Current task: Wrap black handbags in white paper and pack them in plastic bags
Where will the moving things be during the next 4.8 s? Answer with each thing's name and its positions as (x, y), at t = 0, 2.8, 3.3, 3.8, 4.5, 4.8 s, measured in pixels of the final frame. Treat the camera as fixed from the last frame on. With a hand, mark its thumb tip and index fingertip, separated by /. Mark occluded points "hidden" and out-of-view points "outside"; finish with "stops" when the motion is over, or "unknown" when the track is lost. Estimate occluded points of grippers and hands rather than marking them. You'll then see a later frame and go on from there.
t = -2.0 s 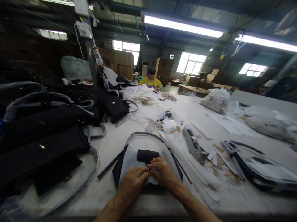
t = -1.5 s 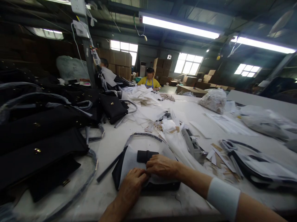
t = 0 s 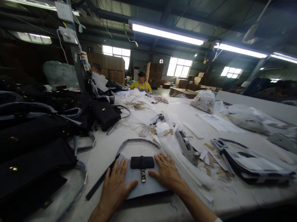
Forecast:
white rectangular foam pad: (193, 130) (193, 130) (191, 130) (145, 126) (135, 178) (136, 180)
right hand: (149, 172)/(153, 157) (193, 129)/(196, 128) (195, 131)/(197, 135) (166, 137)/(160, 129) (166, 177)/(151, 170) (164, 185)/(152, 179)

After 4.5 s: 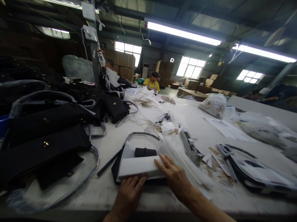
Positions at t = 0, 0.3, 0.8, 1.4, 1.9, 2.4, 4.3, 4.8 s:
white rectangular foam pad: (140, 166) (141, 168) (142, 169) (144, 169) (143, 168) (139, 160) hidden hidden
left hand: (137, 185)/(146, 176) (136, 192)/(146, 187) (144, 175)/(145, 164) (141, 180)/(147, 171) (139, 177)/(147, 170) (138, 166)/(145, 159) unknown
right hand: (168, 170)/(155, 162) (165, 176)/(155, 170) (160, 178)/(154, 171) (149, 177)/(146, 169) (146, 185)/(146, 167) (147, 164)/(148, 165) (184, 124)/(183, 126) (183, 118)/(185, 120)

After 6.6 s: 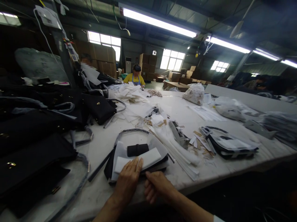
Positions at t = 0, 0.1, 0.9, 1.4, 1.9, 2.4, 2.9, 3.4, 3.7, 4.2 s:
black handbag with white paper cover: (136, 160) (137, 160) (136, 159) (136, 157) (134, 152) (132, 155) (129, 156) (127, 153) stops
white rectangular foam pad: (137, 162) (138, 162) (138, 162) (138, 161) (135, 151) (132, 153) (129, 154) (123, 149) (121, 150) (120, 150)
narrow white foam stick: hidden hidden hidden hidden hidden hidden (145, 161) (140, 152) (138, 151) (137, 151)
bundle of long white paper strips: (175, 152) (175, 152) (175, 152) (175, 152) (175, 152) (175, 152) (175, 152) (172, 144) stops
left hand: (133, 172)/(142, 160) (134, 172)/(142, 160) (135, 171)/(143, 161) (135, 170)/(142, 160) (131, 162)/(141, 154) (133, 159)/(138, 151) (125, 163)/(134, 154) (121, 160)/(125, 148) stops
right hand: (144, 171)/(146, 183) (145, 173)/(146, 180) (148, 176)/(144, 167) (148, 172)/(142, 165) (146, 159)/(140, 154) (143, 157)/(140, 156) (161, 152)/(157, 150) (172, 148)/(172, 148) (173, 141)/(174, 143) (177, 149)/(172, 148)

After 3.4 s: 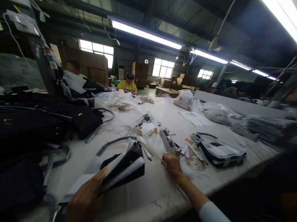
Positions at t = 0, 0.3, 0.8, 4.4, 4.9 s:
long thin white paper strip: hidden hidden hidden (153, 144) (152, 155)
right hand: (163, 162)/(163, 161) (164, 154)/(165, 156) (168, 163)/(164, 161) (153, 129)/(154, 129) (145, 184)/(144, 174)

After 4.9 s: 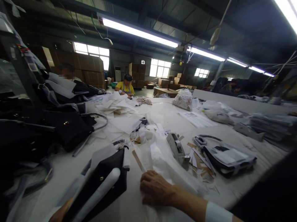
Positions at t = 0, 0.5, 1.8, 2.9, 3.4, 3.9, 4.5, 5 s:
black handbag with white paper cover: hidden (98, 190) (100, 205) (105, 208) (105, 208) (105, 208) (106, 208) (98, 210)
white rectangular foam pad: hidden (61, 214) (91, 209) (104, 217) (104, 217) (103, 216) (103, 219) (93, 221)
narrow white foam stick: hidden (104, 197) (121, 212) hidden hidden hidden hidden hidden
long thin white paper strip: (151, 168) (159, 180) hidden (128, 165) (127, 159) (118, 160) (132, 169) (123, 159)
right hand: (143, 209)/(142, 193) (165, 209)/(158, 190) outside (130, 168)/(134, 159) (124, 158)/(127, 158) (122, 170)/(119, 157) (127, 175)/(133, 178) (124, 169)/(129, 173)

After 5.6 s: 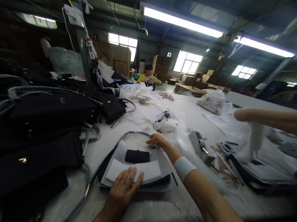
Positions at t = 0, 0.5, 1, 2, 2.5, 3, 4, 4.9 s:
long thin white paper strip: (148, 143) (150, 147) (151, 146) (153, 173) (154, 189) (155, 201) outside outside
left hand: (135, 186)/(143, 174) (136, 186)/(144, 175) (133, 184)/(144, 174) (143, 187)/(148, 179) (141, 186)/(153, 176) (143, 186)/(153, 177) (148, 187)/(154, 179) (148, 187)/(154, 181)
right hand: (147, 143)/(149, 139) (147, 149)/(148, 143) (149, 143)/(152, 142) (155, 184)/(148, 180) (156, 193)/(147, 185) (156, 207)/(150, 191) (152, 189)/(151, 192) outside

